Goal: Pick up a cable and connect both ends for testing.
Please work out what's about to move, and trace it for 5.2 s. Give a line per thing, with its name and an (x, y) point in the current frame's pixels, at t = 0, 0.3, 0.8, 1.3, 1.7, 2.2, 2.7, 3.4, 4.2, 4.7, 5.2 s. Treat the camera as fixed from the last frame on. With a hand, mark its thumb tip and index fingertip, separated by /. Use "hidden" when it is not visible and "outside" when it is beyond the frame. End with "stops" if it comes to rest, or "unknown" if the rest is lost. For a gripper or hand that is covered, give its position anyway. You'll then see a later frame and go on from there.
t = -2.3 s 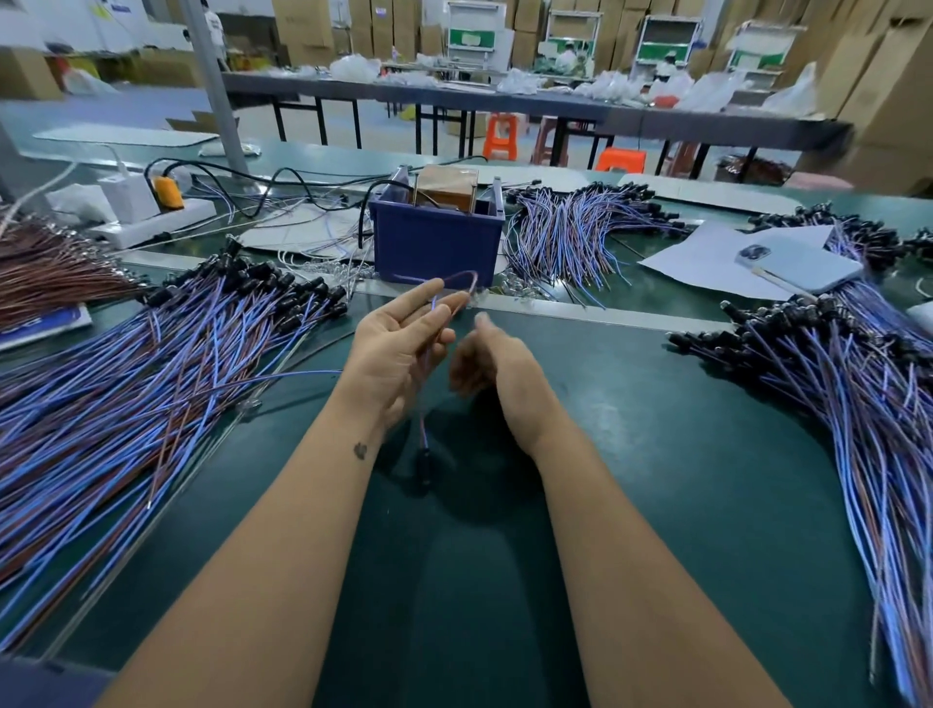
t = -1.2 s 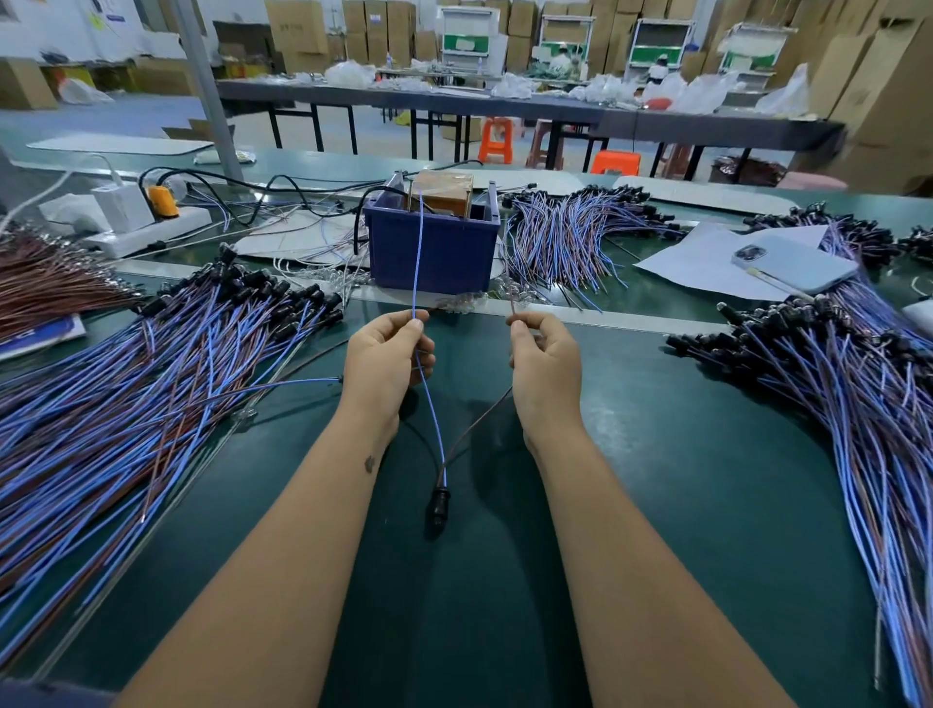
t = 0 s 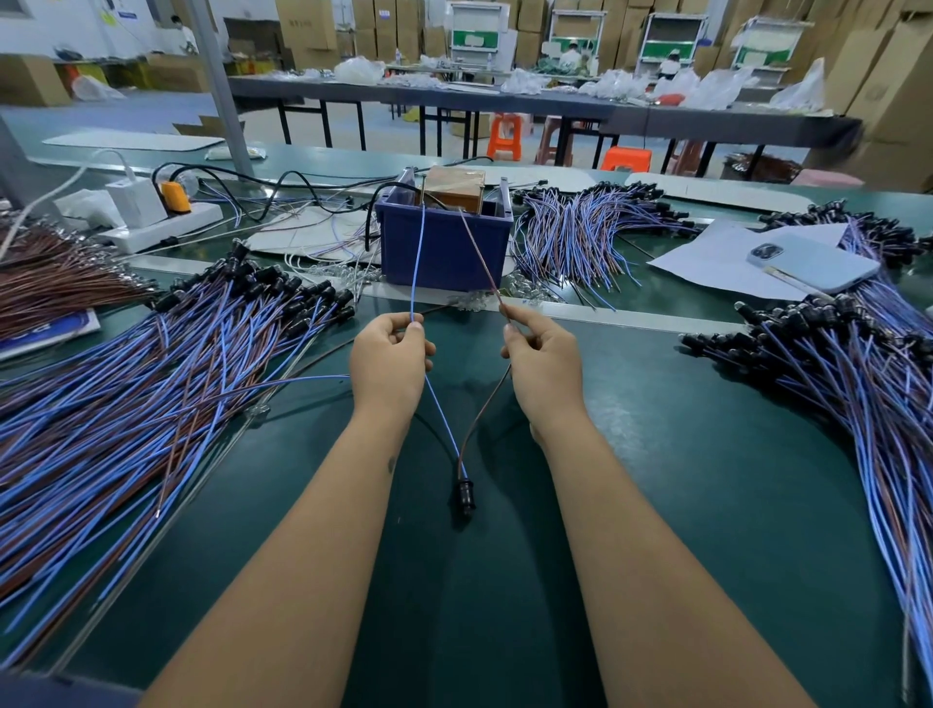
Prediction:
blue and brown cable with black bulb socket: (427, 380) (428, 379) (429, 379) (421, 374) (420, 372) (421, 372) (418, 374) (417, 374) (424, 375) (405, 382) (413, 358)
left hand: (409, 322)/(418, 318) (408, 322)/(420, 317) (410, 319)/(419, 315) (397, 316)/(406, 313) (398, 314)/(407, 313) (400, 314)/(409, 312) (396, 313)/(403, 311) (395, 314)/(402, 311) (404, 326)/(416, 310) (397, 313)/(417, 295) (416, 249)/(432, 250)
right hand: (511, 326)/(498, 299) (517, 324)/(509, 298) (519, 325)/(510, 298) (509, 325)/(498, 300) (499, 325)/(491, 297) (497, 326)/(488, 300) (497, 327)/(488, 301) (496, 326)/(482, 302) (518, 325)/(503, 309) (522, 327)/(505, 303) (517, 261)/(495, 266)

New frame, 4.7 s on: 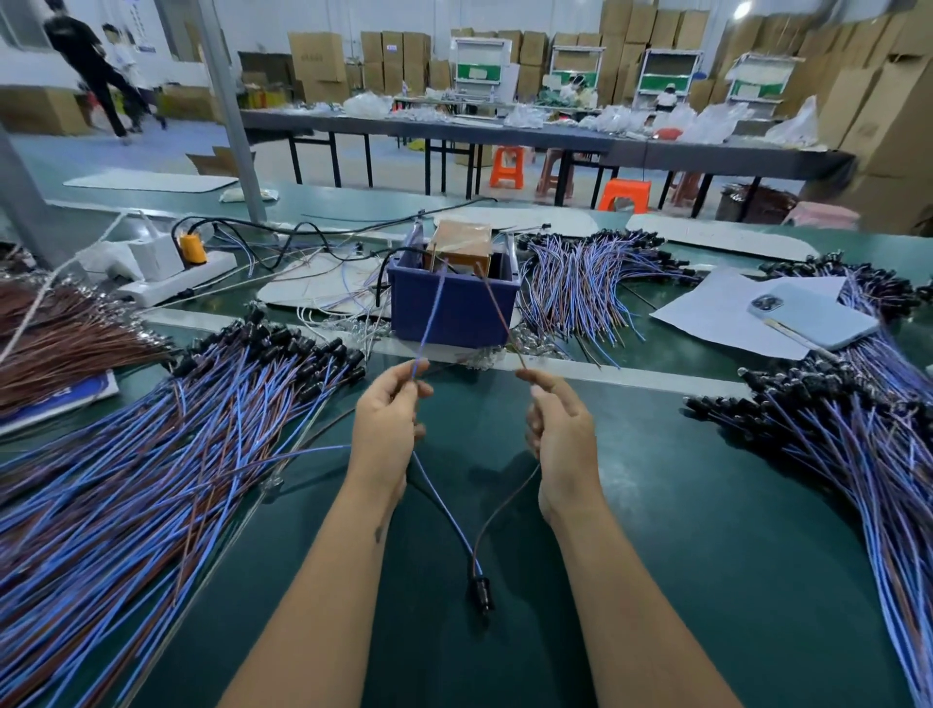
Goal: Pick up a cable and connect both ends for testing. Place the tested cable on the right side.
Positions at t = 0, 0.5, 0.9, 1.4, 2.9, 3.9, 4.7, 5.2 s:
blue and brown cable with black bulb socket: (415, 453) (423, 426) (418, 436) (403, 422) (407, 418) (438, 417) (494, 386) (814, 392)
left hand: (408, 381)/(429, 365) (427, 317)/(442, 319) (417, 332)/(428, 331) (408, 323)/(421, 325) (399, 322)/(413, 323) (455, 331)/(472, 326) (452, 345)/(478, 351) (785, 532)/(825, 533)
right hand: (530, 398)/(514, 376) (526, 332)/(504, 336) (514, 351)/(502, 343) (511, 354)/(502, 341) (502, 353)/(492, 337) (512, 347)/(505, 348) (520, 389)/(504, 380) (797, 392)/(771, 401)

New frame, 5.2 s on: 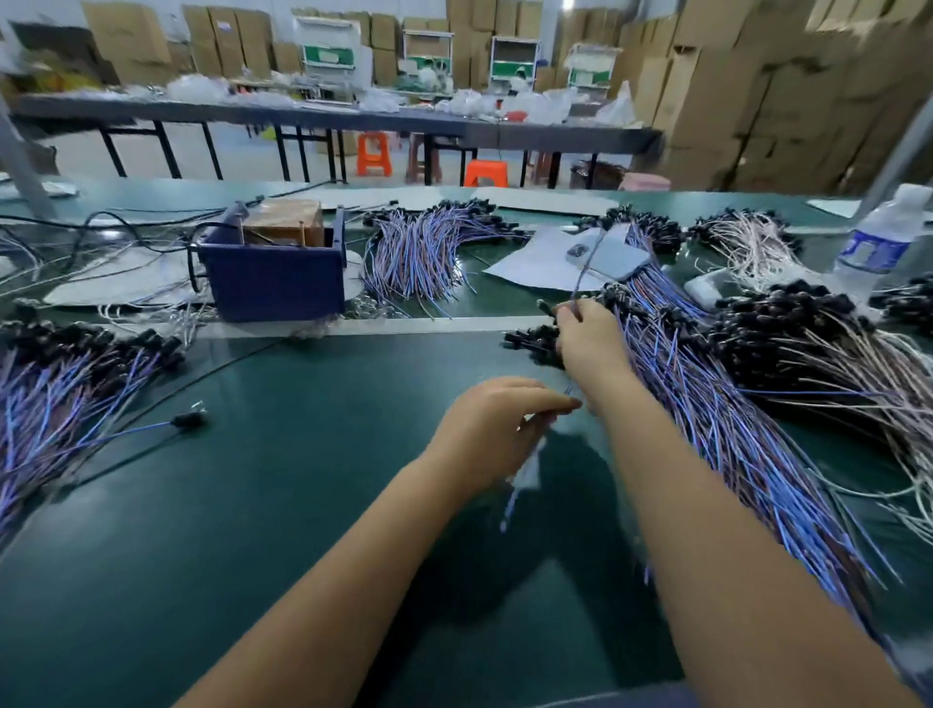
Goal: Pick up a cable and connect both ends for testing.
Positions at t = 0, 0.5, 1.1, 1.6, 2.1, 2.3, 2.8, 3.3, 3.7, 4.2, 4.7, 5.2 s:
blue and brown cable with black bulb socket: (73, 447) (73, 447) (101, 446) (222, 368) (333, 381) (332, 374) (318, 377) (357, 385) (354, 391) (349, 396) stops
left hand: (549, 410)/(574, 404) (418, 394)/(449, 383) (216, 379)/(233, 407) (192, 349)/(227, 348) (341, 380)/(348, 406) (318, 369)/(334, 375) (312, 375)/(313, 370) (212, 354)/(232, 355) (188, 349)/(222, 353) (185, 352)/(221, 355) (206, 346)/(238, 352) (217, 345)/(246, 349)
right hand: (563, 306)/(549, 317) (502, 363)/(510, 328) (234, 394)/(237, 401) (296, 405)/(291, 414) (324, 346)/(305, 355) (319, 354)/(302, 359) (317, 349)/(301, 352) (355, 338)/(333, 345) (348, 344)/(329, 345) (336, 347)/(318, 348) stops

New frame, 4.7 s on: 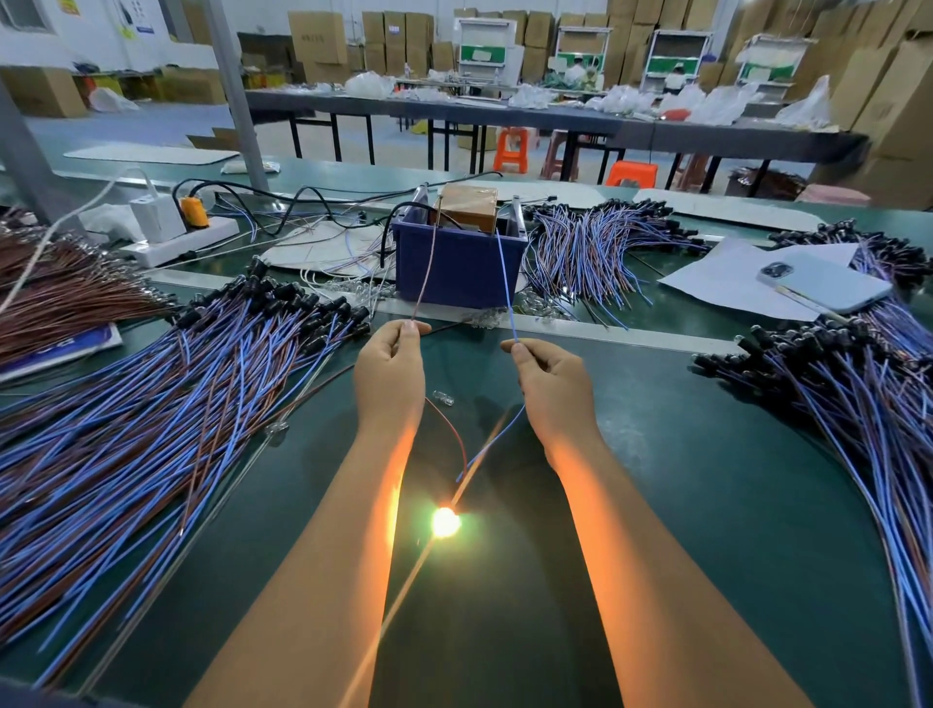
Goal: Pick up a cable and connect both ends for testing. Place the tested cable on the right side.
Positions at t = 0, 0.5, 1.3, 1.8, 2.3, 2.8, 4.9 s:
blue and brown cable with black bulb socket: (522, 400) (522, 403) (492, 386) (469, 382) (482, 324) (761, 379) hidden
left hand: (404, 323)/(431, 334) (413, 324)/(439, 332) (465, 334)/(490, 338) (461, 329)/(467, 341) (455, 325)/(452, 328) (622, 464)/(666, 455) (363, 332)/(363, 329)
right hand: (520, 344)/(502, 341) (518, 344)/(500, 342) (486, 344)/(484, 321) (479, 348)/(467, 344) (500, 330)/(484, 320) (754, 317)/(726, 333) (486, 366)/(464, 367)

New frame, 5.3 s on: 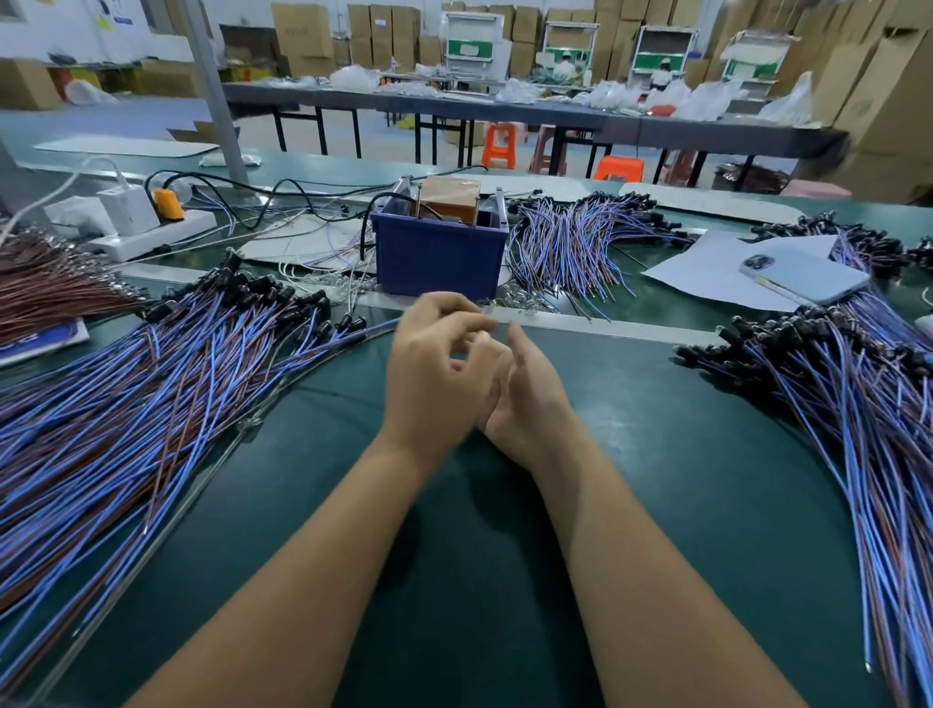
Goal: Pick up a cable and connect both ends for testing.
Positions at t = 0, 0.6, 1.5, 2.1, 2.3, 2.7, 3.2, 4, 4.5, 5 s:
blue and brown cable with black bulb socket: (372, 331) (532, 319) (455, 369) (422, 365) (420, 369) (419, 377) (420, 383) (400, 370) stops
left hand: (473, 333)/(492, 326) (484, 331)/(506, 370) (463, 335)/(472, 326) (420, 317)/(432, 303) (416, 322)/(430, 307) (418, 330)/(431, 316) (420, 334)/(434, 319) (386, 323)/(396, 311) stops
right hand: (505, 320)/(448, 331) (517, 320)/(501, 322) (447, 360)/(448, 359) (492, 350)/(489, 337) (499, 353)/(495, 327) (503, 354)/(499, 327) (502, 353)/(502, 327) (502, 352)/(506, 328) (503, 351)/(507, 329) (497, 354)/(495, 328)

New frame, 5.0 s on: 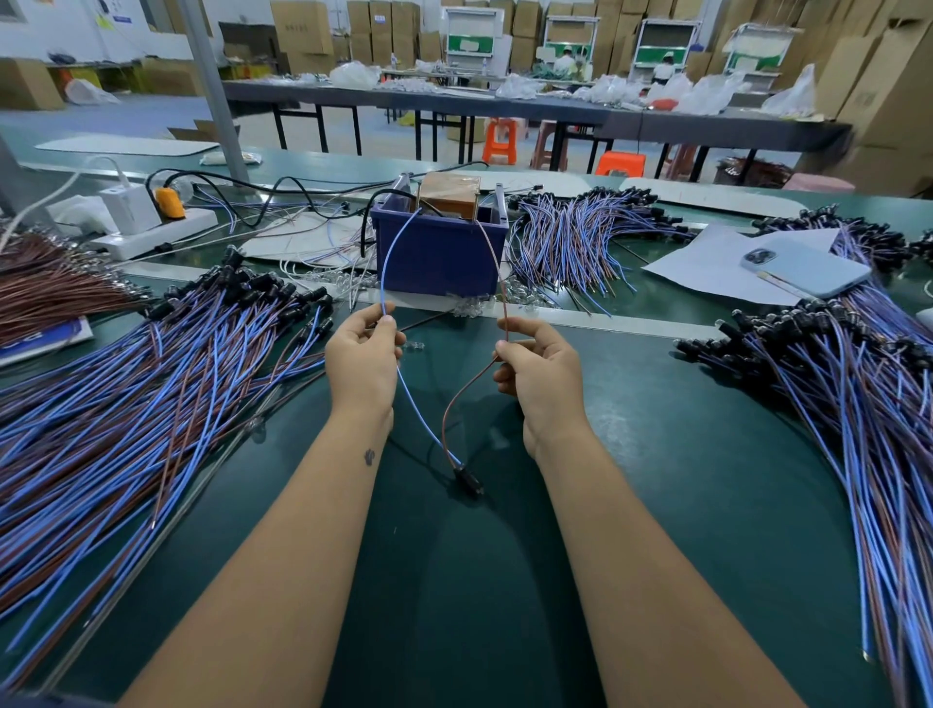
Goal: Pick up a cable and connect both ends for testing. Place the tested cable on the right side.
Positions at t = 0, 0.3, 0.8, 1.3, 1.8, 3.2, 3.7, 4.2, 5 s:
blue and brown cable with black bulb socket: (398, 365) (398, 365) (399, 367) (437, 378) (427, 391) (451, 439) (417, 385) (414, 370) (403, 353)
left hand: (384, 319)/(393, 307) (385, 319)/(395, 307) (386, 318)/(396, 306) (433, 339)/(445, 324) (438, 321)/(448, 304) (443, 339)/(448, 305) (406, 267)/(419, 259) (401, 261)/(411, 253) (409, 251)/(420, 248)
right hand: (498, 349)/(496, 323) (497, 349)/(491, 323) (495, 349)/(490, 321) (486, 368)/(478, 345) (457, 356)/(453, 369) (491, 330)/(474, 321) (486, 288)/(481, 275) (489, 276)/(482, 258) (500, 267)/(491, 254)

